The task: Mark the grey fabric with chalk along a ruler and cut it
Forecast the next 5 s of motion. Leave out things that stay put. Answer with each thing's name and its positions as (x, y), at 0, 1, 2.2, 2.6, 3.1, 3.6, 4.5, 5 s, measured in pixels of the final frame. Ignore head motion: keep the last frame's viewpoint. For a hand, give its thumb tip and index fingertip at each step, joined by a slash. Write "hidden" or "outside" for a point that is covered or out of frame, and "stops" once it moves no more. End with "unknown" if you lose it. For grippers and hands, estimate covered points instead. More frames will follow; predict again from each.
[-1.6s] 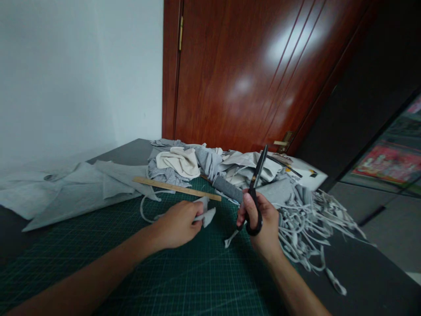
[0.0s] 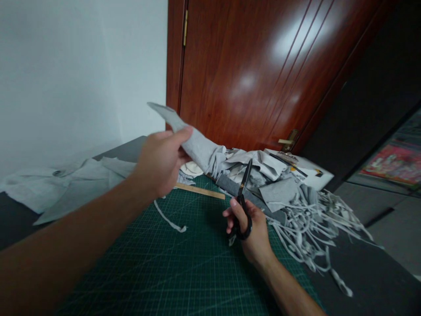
black tailor's scissors: (241, 200) (236, 202) (231, 199) (228, 200) (215, 209) (197, 219) (195, 222) (196, 222)
grey fabric piece: (191, 140) (200, 204) (198, 206) (195, 206) (167, 181) (144, 174) (147, 186) (145, 184)
left hand: (197, 131)/(200, 143) (211, 212)/(209, 207) (221, 222)/(222, 218) (221, 222)/(225, 216) (194, 182)/(189, 176) (183, 172)/(180, 174) (186, 182)/(187, 191) (184, 189)/(185, 203)
right hand: (230, 198)/(230, 207) (220, 206)/(227, 204) (212, 211)/(223, 206) (210, 212)/(220, 208) (205, 225)/(207, 220) (189, 256)/(188, 235) (187, 261)/(184, 236) (191, 259)/(187, 236)

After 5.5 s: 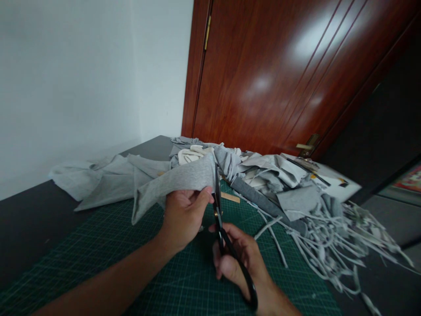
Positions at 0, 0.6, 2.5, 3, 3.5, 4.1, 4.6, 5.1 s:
grey fabric piece: (176, 180) (175, 181) (179, 179) (179, 179) (180, 179) (185, 185) (186, 183) (169, 189)
left hand: (213, 189)/(212, 202) (213, 189)/(214, 203) (210, 189)/(210, 201) (209, 188)/(209, 202) (209, 189)/(210, 203) (214, 195)/(213, 209) (210, 193)/(206, 208) (199, 177)/(197, 199)
right hand: (219, 268)/(208, 234) (218, 261)/(211, 239) (204, 264)/(210, 239) (204, 262)/(209, 238) (203, 263)/(209, 237) (206, 266)/(210, 236) (203, 260)/(209, 238) (202, 264)/(209, 239)

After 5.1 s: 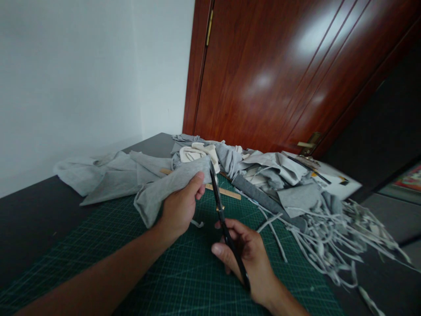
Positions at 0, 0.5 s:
grey fabric piece: (172, 184) (186, 178)
left hand: (202, 173)/(200, 194) (211, 182)/(200, 199)

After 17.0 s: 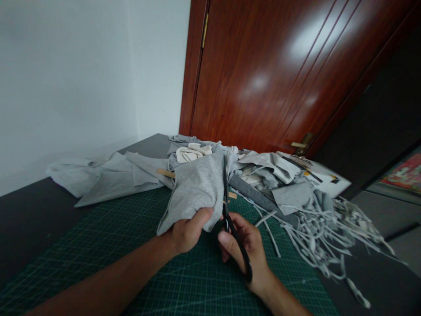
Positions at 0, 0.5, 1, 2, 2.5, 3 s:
black tailor's scissors: (226, 212) (227, 212) (230, 208) (224, 213) (221, 213) (215, 218)
grey fabric piece: (196, 190) (199, 190) (201, 191) (197, 180) (196, 184) (192, 186)
right hand: (214, 236)/(214, 221) (212, 235)/(215, 222) (217, 227)/(217, 218) (211, 234)/(214, 223) (208, 237)/(211, 225) (199, 251)/(205, 232)

